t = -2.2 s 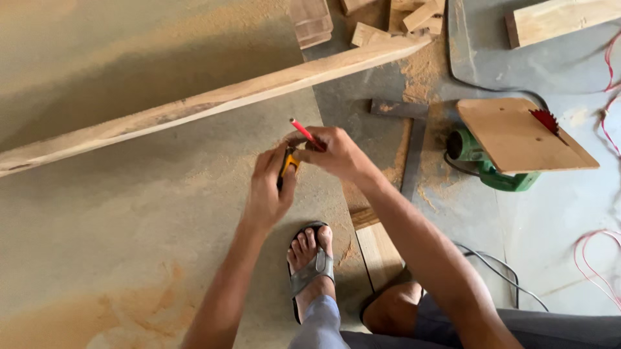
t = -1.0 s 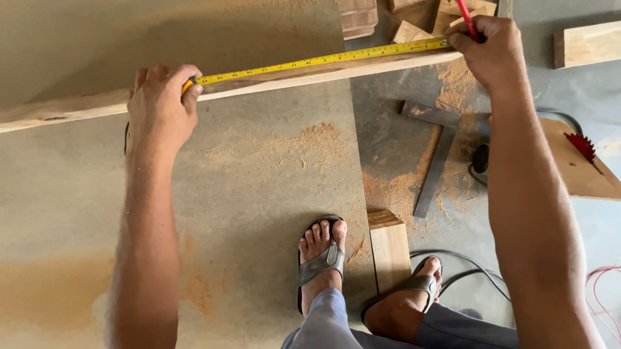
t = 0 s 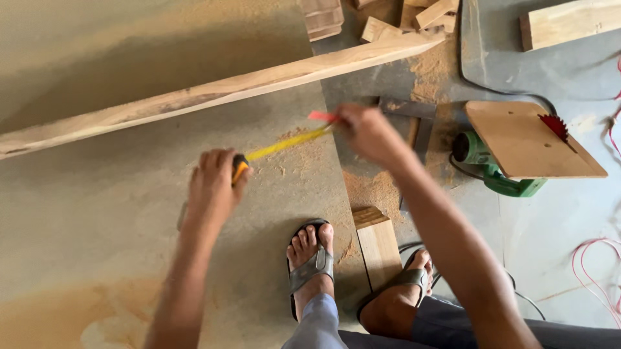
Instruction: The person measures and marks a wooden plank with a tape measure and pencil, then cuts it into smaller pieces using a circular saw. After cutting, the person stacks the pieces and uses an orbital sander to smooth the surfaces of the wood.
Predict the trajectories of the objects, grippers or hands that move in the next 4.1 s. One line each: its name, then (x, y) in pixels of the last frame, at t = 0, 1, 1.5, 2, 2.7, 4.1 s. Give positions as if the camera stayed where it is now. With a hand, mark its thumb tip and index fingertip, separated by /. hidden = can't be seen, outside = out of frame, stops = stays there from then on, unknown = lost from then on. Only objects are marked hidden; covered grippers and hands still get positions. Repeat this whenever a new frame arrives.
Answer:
yellow and black tape measure: (239, 169) (255, 190) stops
red pencil: (325, 117) (419, 155) (435, 162) (423, 114) (325, 159) (292, 181)
long wooden plank: (218, 94) (229, 109) (222, 113) (217, 108) (225, 105) (241, 103)
dark metal try square: (423, 134) (421, 138) (421, 139) (413, 77) (364, 76) (372, 85)
left hand: (252, 169)/(234, 152) (287, 115)/(268, 93) (284, 129)/(250, 75) (325, 101)/(286, 41) (327, 55)/(313, 34) (321, 54)/(317, 34)
right hand: (338, 125)/(334, 126) (405, 165)/(424, 164) (415, 168)/(419, 176) (396, 117)/(401, 119) (343, 151)/(340, 136) (515, 175)/(504, 163)

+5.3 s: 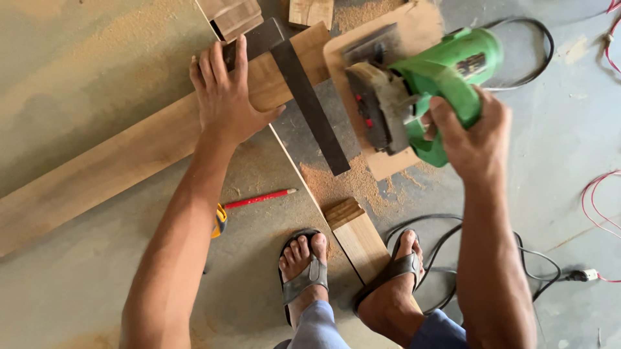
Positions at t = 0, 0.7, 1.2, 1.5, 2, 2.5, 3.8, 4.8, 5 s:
long wooden plank: (155, 142) (149, 144) (149, 146) (149, 145) (147, 149) (148, 149) (150, 142) (137, 143) (135, 141)
dark metal try square: (299, 85) (294, 84) (294, 86) (295, 86) (295, 87) (295, 86) (294, 88) (292, 85) (289, 75)
green circular saw with wooden base: (412, 92) (372, 95) (368, 87) (368, 77) (359, 60) (353, 45) (403, 76) (502, 77) (502, 77)
left hand: (278, 107)/(239, 36) (277, 110)/(235, 35) (276, 109)/(236, 37) (276, 110)/(239, 39) (277, 111)/(237, 39) (277, 111)/(237, 41) (272, 106)/(231, 37) (268, 105)/(226, 29) (272, 104)/(226, 27)
right hand: (438, 98)/(436, 91) (393, 98)/(395, 99) (387, 84)/(389, 85) (384, 73)/(386, 78) (373, 48)/(375, 59) (364, 26)/(368, 39) (462, 59)/(446, 68) (420, 144)/(427, 128) (298, 127)/(317, 115)

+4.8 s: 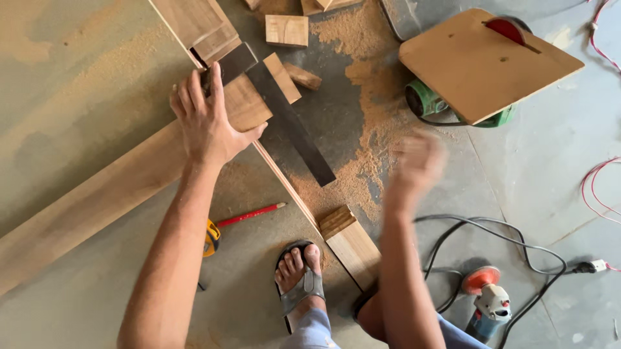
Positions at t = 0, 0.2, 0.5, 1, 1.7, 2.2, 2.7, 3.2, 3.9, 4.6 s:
yellow and black tape measure: (211, 238) (211, 238) (211, 238) (190, 246) (178, 249) (75, 245) (64, 238) (109, 225) (92, 217) (100, 220)
red pencil: (250, 214) (250, 214) (250, 214) (250, 214) (202, 214) (313, 63) (201, 141) (252, 106) (199, 184) (194, 161)
long wooden plank: (141, 173) (138, 170) (132, 171) (118, 191) (118, 191) (118, 191) (118, 191) (150, 175) (159, 175) (159, 175)
dark metal try square: (279, 105) (270, 100) (303, 83) (125, 288) stops
left hand: (260, 126)/(213, 60) (263, 124)/(212, 58) (262, 125)/(201, 63) (220, 243)/(180, 214) (202, 241)/(177, 213) (102, 227)/(81, 213) (86, 230)/(75, 216) (126, 215)/(117, 203) (123, 216)/(115, 199) (131, 212)/(121, 199)
right hand: (410, 149)/(416, 134) (291, 144)/(309, 131) (347, 124)/(349, 126) (348, 135)/(364, 118) (199, 231)/(189, 217) (299, 78)/(295, 74) (236, 172)/(194, 109) (274, 131)/(245, 78) (193, 169)/(190, 166) (196, 159)/(186, 157)

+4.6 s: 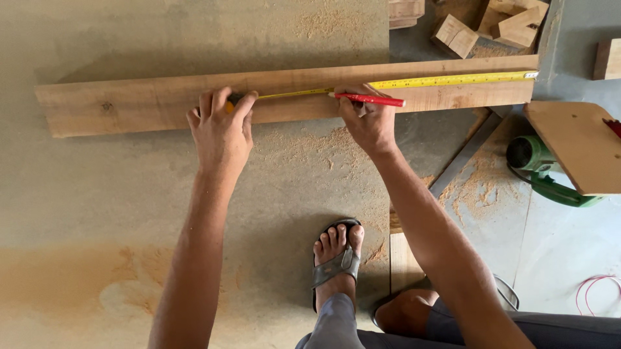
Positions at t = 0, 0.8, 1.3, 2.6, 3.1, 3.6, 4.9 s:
yellow and black tape measure: (231, 104) (232, 104) (232, 103) (261, 121) (255, 178) (232, 158) (232, 158)
red pencil: (368, 99) (367, 98) (368, 96) (284, 168) (290, 195) stops
long wooden plank: (288, 96) (288, 96) (288, 96) (288, 96) (288, 96) (290, 81) (358, 67)
dark metal try square: (475, 142) (475, 142) (475, 142) (475, 142) (475, 142) (572, 152) (467, 42)
left hand: (249, 113)/(252, 97) (249, 113)/(252, 96) (249, 114)/(252, 97) (266, 123)/(260, 86) (264, 174)/(256, 154) (243, 116)/(218, 50) (360, 55)/(342, 5)
right hand: (345, 99)/(339, 92) (344, 99)/(339, 93) (344, 99)/(339, 95) (302, 185)/(313, 187) (421, 153)/(416, 160) (465, 179)/(475, 184) (376, 119)/(387, 122)

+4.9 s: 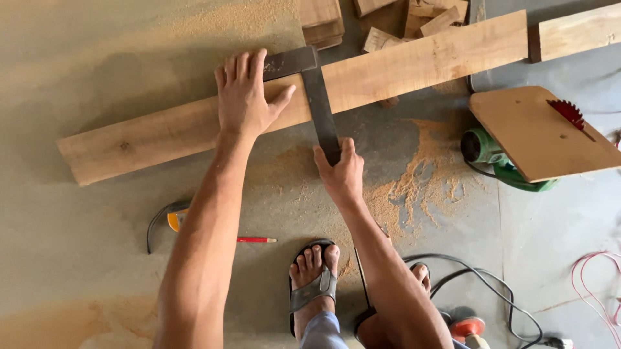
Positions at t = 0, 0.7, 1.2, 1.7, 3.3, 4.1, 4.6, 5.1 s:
green circular saw with wooden base: (534, 141) (534, 141) (534, 141) (534, 141) hidden (402, 132) (401, 125) (395, 107)
left hand: (290, 89)/(258, 48) (281, 82)/(262, 61) (289, 90)/(258, 56) (293, 130)/(268, 52) (294, 121)/(271, 45) (295, 127)/(271, 51) stops
right hand: (319, 147)/(333, 147) (329, 138)/(336, 116) (328, 135)/(334, 113) (328, 132)/(335, 110) unknown

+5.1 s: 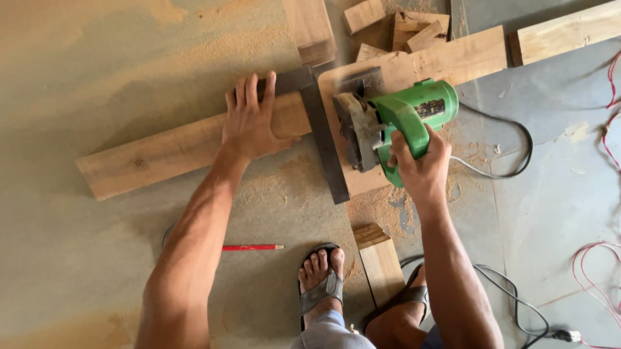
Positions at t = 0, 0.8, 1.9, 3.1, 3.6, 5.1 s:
long wooden plank: (291, 113) (290, 118) (209, 141) (226, 129) (58, 131) (460, 33)
dark metal try square: (319, 124) (319, 125) (314, 126) (335, 96) (314, 53) (329, 58)
green circular saw with wooden base: (390, 124) (380, 98) (468, 142) (529, 151) stops
left hand: (298, 144)/(272, 74) (298, 148)/(270, 79) (292, 142)/(267, 75) (260, 151)/(214, 100) (85, 156)/(55, 141) (337, 106)/(309, 83)
right hand: (396, 133)/(395, 135) (389, 95)/(387, 104) (518, 168)/(498, 162) (349, 146)/(359, 116) (338, 110)/(345, 71) (461, 82)/(443, 99)

